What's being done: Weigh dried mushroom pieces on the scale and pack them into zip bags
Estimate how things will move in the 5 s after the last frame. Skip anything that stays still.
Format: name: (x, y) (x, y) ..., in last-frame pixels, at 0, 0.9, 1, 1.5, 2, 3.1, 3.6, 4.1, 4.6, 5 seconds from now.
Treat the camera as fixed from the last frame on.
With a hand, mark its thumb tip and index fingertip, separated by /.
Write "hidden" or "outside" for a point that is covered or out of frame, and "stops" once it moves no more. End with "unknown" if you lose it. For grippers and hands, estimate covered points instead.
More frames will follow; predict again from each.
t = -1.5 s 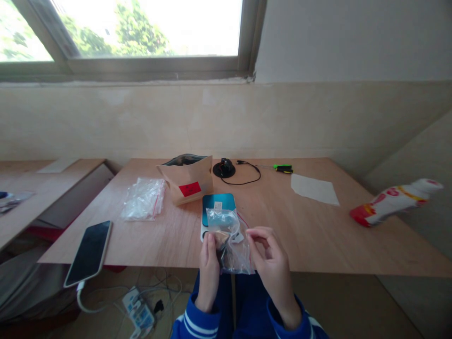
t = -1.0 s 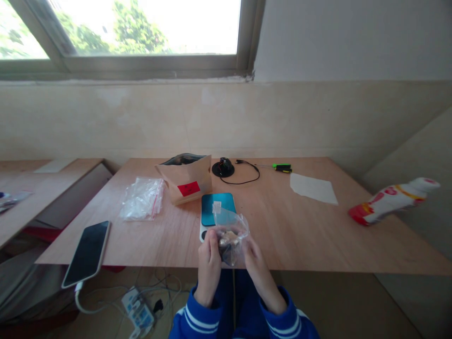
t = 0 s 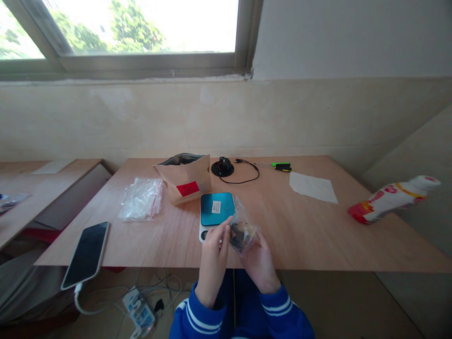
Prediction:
clear zip bag: (240, 230) (240, 224) (240, 224) (239, 227) (235, 229) (189, 220) (176, 226) (176, 226) stops
handful of dried mushroom pieces: hidden hidden hidden hidden hidden hidden (176, 150) (184, 155) hidden hidden
small clump of dried mushroom pieces: hidden hidden hidden hidden hidden (189, 232) (171, 236) (173, 235) (176, 233) (175, 232)
left hand: (229, 228)/(233, 218) (220, 214)/(225, 213) (220, 214)/(225, 214) (230, 222)/(229, 220) (227, 222)/(221, 220) (189, 226)/(190, 223) (176, 231)/(171, 231) (176, 232)/(172, 230) stops
right hand: (254, 226)/(241, 223) (250, 228)/(240, 222) (250, 228)/(240, 221) (253, 226)/(242, 222) (241, 229)/(241, 221) unknown

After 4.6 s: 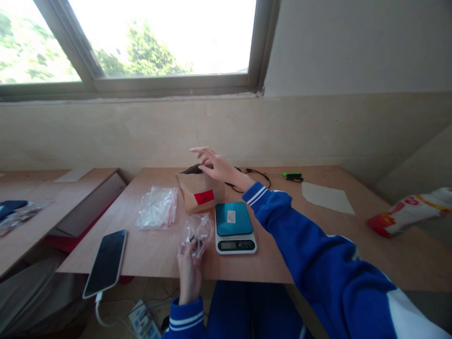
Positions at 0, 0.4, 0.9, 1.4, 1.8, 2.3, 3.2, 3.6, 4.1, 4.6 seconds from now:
clear zip bag: (197, 234) (197, 233) (201, 231) (216, 222) (188, 235) (152, 207) (154, 204) (154, 204) (154, 204) hidden
small clump of dried mushroom pieces: (194, 243) (194, 241) (197, 239) (213, 238) (214, 237) (204, 167) hidden hidden hidden hidden
left hand: (196, 241)/(192, 238) (195, 240)/(192, 237) (189, 236)/(194, 230) (197, 236)/(203, 227) (163, 241)/(172, 235) (146, 215)/(131, 207) (182, 180)/(183, 181) (180, 173)/(181, 176) (184, 169)/(185, 172) (181, 218)/(186, 214)
right hand: (201, 167)/(189, 155) (189, 171)/(204, 185) (230, 197)/(221, 202) (207, 241)/(206, 227) (206, 246)/(206, 231) (194, 169)/(194, 163) (220, 171)/(217, 174) (224, 165)/(222, 173) (224, 164)/(220, 167) (275, 223)/(272, 223)

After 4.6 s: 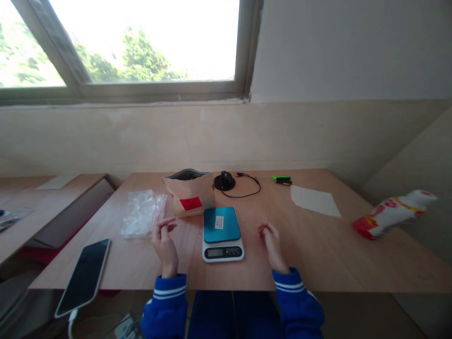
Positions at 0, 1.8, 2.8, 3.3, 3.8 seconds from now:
left hand: (166, 225)/(172, 221) (200, 207)/(177, 196) (182, 208)/(177, 205) (179, 236)/(180, 235) (180, 238)/(183, 237)
right hand: (262, 228)/(260, 228) (258, 240)/(251, 242) stops

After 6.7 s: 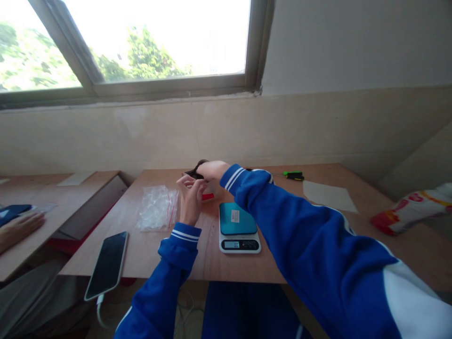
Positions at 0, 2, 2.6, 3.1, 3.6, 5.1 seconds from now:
small dark dried mushroom piece: hidden (217, 216) (208, 215) (226, 208) stops
left hand: (203, 187)/(206, 184) (200, 203)/(198, 193) (211, 214)/(208, 214) (224, 207)/(225, 207) (207, 201)/(203, 190) (201, 197)/(196, 188)
right hand: (200, 181)/(198, 179) (240, 203)/(237, 200) (217, 166)/(207, 170) (206, 187)/(201, 184) (206, 195)/(206, 193) (240, 221)/(240, 222)

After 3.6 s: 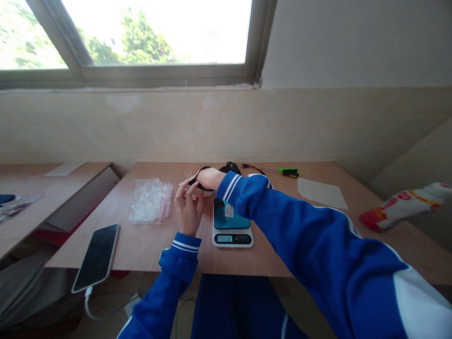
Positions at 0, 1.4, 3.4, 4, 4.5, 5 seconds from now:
tan dried mushroom piece: hidden hidden hidden (209, 186) (215, 175) (222, 212)
left hand: (200, 195)/(197, 183) (195, 190)/(190, 181) (198, 201)/(198, 196) (198, 199)/(198, 194) (196, 198)/(195, 192) (194, 188)/(192, 184)
right hand: (199, 189)/(200, 187) (234, 216)/(234, 216) (202, 196)/(198, 192) (207, 185)/(202, 186) (216, 179)/(206, 173) (220, 214)/(221, 215)

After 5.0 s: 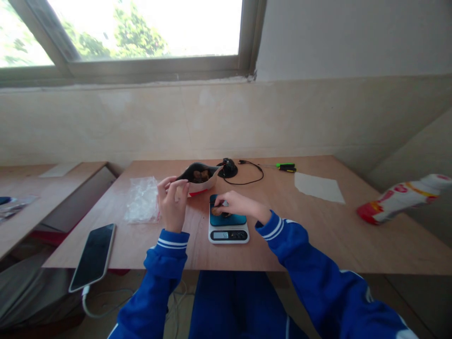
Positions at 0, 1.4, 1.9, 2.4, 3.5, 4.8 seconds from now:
kraft paper pouch with red label: (197, 179) (194, 183) (195, 187) (193, 187) (199, 185) (193, 170)
blackish dried mushroom piece: hidden hidden hidden hidden (217, 178) (240, 217)
left hand: (188, 186)/(186, 181) (187, 193)/(189, 190) (194, 200)/(196, 197) (191, 199)/(193, 195) (191, 196)/(191, 192) (184, 166)/(174, 152)
right hand: (216, 211)/(217, 212) (199, 182)/(190, 191) (197, 189)/(194, 187) (199, 192)/(197, 194) (211, 182)/(205, 175) (278, 227)/(274, 223)

